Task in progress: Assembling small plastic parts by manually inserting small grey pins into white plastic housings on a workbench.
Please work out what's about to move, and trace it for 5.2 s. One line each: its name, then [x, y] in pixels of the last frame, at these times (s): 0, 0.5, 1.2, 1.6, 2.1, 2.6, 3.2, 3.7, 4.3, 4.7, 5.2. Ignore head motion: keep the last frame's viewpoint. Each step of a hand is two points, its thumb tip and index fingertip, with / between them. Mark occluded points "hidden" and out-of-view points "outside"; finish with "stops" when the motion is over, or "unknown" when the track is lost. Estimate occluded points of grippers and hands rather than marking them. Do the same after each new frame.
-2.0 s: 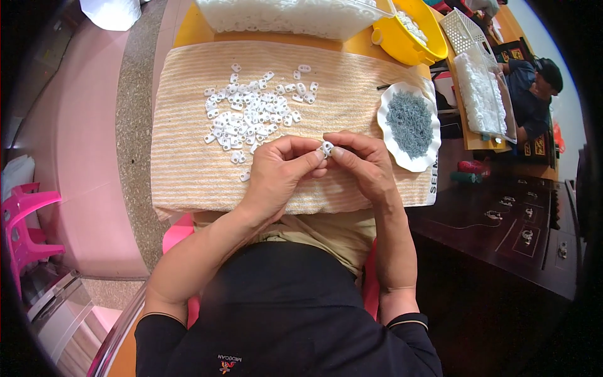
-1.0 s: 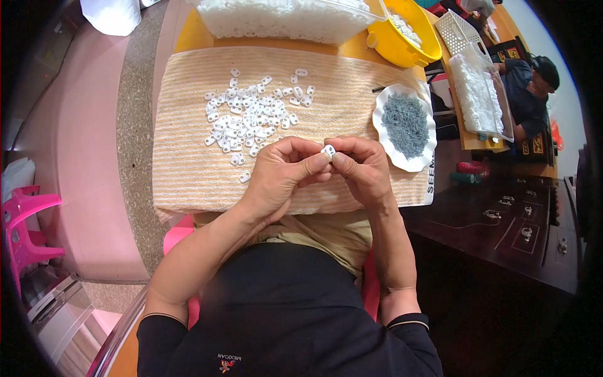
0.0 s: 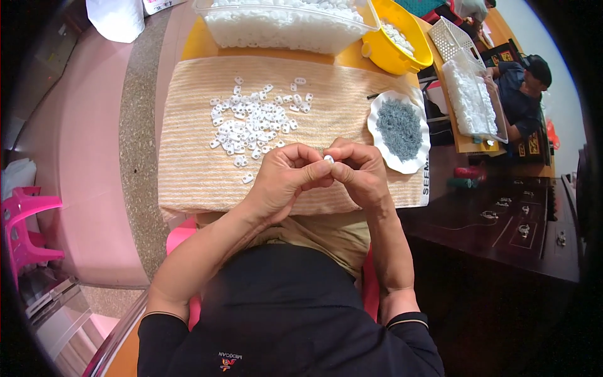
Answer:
white plastic housing: [329, 160] [344, 140] hidden hidden hidden hidden hidden hidden hidden hidden hidden
white plastic insert: [309, 97] [309, 97] [309, 97] [311, 117] [314, 145] [320, 158] [323, 164] [323, 166] [324, 169] [325, 169] [326, 162]
left hand: [323, 163]/[321, 165] [320, 156]/[322, 156] [325, 162]/[326, 163] [327, 161]/[325, 163] [307, 142]/[310, 142] [313, 149]/[319, 154] [318, 155]/[319, 152] [318, 158]/[320, 154] stops
right hand: [334, 167]/[325, 156] [348, 138]/[344, 134] [322, 100]/[317, 91] [315, 101]/[316, 98] [320, 136]/[317, 136] [324, 160]/[321, 152] [372, 140]/[379, 133] [368, 138]/[378, 135] [370, 135]/[376, 133] [373, 134]/[376, 133] [341, 158]/[336, 150]

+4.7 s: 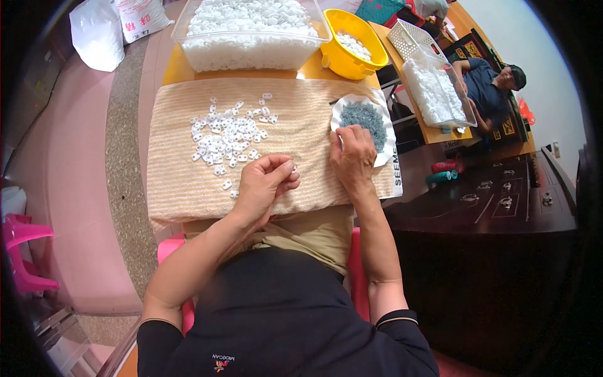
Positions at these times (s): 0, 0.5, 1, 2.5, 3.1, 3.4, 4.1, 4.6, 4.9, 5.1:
right hand: [337, 135]/[340, 133] [309, 159]/[304, 152] [302, 164]/[297, 160] [298, 166]/[293, 168] [302, 160]/[295, 159] [306, 160]/[298, 158] [300, 162]/[296, 164] [296, 163]/[292, 164] [303, 158]/[298, 156] [298, 121]/[296, 121]

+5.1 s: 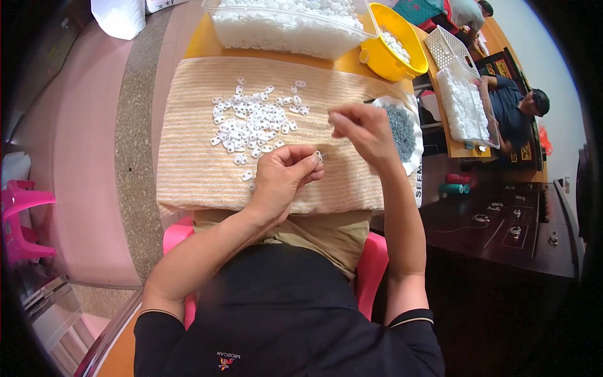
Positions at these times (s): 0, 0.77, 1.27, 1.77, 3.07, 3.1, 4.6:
white plastic housing: [301, 84] [302, 89] [314, 113] [327, 142] [331, 149] [331, 149] [325, 154]
right hand: [333, 118]/[331, 117] [308, 90]/[309, 86] [321, 106]/[319, 101] [330, 145]/[325, 136] [335, 159]/[327, 144] [335, 159]/[327, 144] [328, 166]/[320, 150]

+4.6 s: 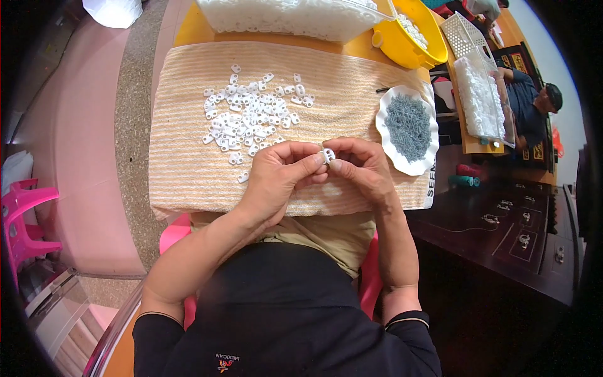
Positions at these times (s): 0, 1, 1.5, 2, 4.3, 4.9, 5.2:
white plastic housing: [329, 155] [334, 160] [334, 162] [334, 166] hidden hidden hidden
left hand: [318, 157]/[321, 151] [326, 161]/[326, 156] [325, 162]/[325, 158] [327, 163]/[325, 162] [329, 161]/[330, 161] [328, 159]/[329, 159] [326, 156]/[327, 156]
right hand: [333, 165]/[325, 146] [336, 172]/[330, 151] [332, 173]/[328, 154] [331, 178]/[327, 159] [302, 79]/[305, 69] [301, 80]/[304, 81] [305, 77]/[310, 78]

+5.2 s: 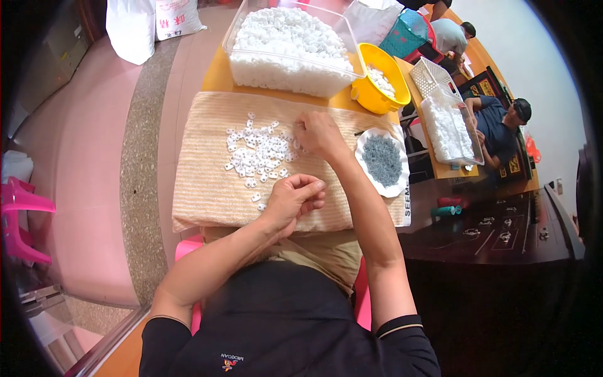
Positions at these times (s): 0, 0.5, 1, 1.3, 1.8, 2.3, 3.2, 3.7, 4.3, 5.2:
white plastic insert: hidden [313, 174] [316, 181] [318, 185] stops
left hand: [319, 183]/[320, 184] [311, 176]/[312, 164] [318, 184]/[323, 179] [312, 177]/[316, 177] [311, 178]/[313, 176] [314, 183]/[315, 180] [317, 185]/[318, 184] stops
right hand: [301, 126]/[304, 127] [314, 168]/[311, 164] [319, 175]/[319, 177] [321, 175]/[317, 180] [365, 177]/[368, 172] [357, 170]/[363, 163] [342, 178]/[345, 175] [328, 191]/[328, 185] [328, 197]/[329, 192] [327, 186]/[324, 187]

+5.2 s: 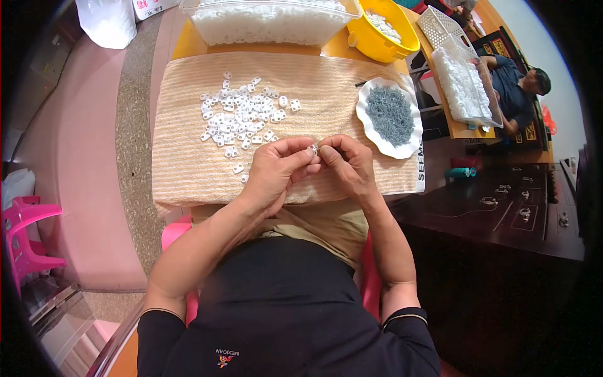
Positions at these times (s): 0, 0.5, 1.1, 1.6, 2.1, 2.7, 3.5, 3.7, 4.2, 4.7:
white plastic insert: [313, 150] [314, 151] [313, 150] [313, 153] [314, 156] [313, 152] [296, 134] [293, 130] [293, 129] [300, 134]
small grey pin: [318, 147] [318, 146] [316, 146] [315, 149] [316, 148] [316, 147] [302, 130] [298, 126] [297, 125] hidden
white plastic housing: [283, 101] [283, 101] [283, 101] [283, 101] [283, 101] [283, 101] [281, 99] [284, 102] [295, 112] [302, 131]
left hand: [308, 151]/[313, 144] [309, 151]/[312, 144] [310, 152]/[313, 146] [311, 155]/[314, 147] [314, 155]/[316, 151] [313, 154]/[315, 147] [293, 138]/[294, 128] [290, 133]/[290, 124] [288, 132]/[288, 124] [293, 136]/[296, 128]
right hand: [323, 148]/[320, 149] [322, 148]/[320, 150] [321, 149]/[318, 151] [319, 150]/[317, 154] [318, 151]/[317, 159] [323, 148]/[319, 154] [289, 101]/[292, 97] [284, 104]/[286, 99] [299, 113]/[298, 105] [307, 136]/[300, 124]

